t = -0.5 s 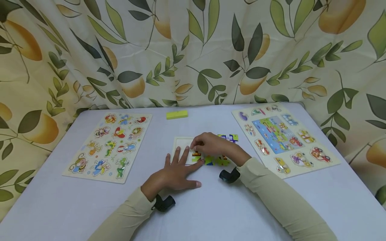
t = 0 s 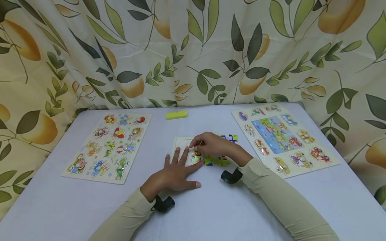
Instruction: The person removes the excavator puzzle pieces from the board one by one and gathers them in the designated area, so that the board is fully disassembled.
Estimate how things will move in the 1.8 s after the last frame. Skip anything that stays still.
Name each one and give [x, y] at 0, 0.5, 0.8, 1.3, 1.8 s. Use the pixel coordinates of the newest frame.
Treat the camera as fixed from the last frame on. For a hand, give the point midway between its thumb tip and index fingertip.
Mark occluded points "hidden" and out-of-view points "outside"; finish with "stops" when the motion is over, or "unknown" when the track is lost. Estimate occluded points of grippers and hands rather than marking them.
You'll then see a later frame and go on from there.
yellow-green excavator jigsaw piece: [196, 156] [196, 156] [196, 156] [201, 153] [213, 152]
right hand: [199, 149] [201, 152] [201, 154] [205, 147] [221, 146]

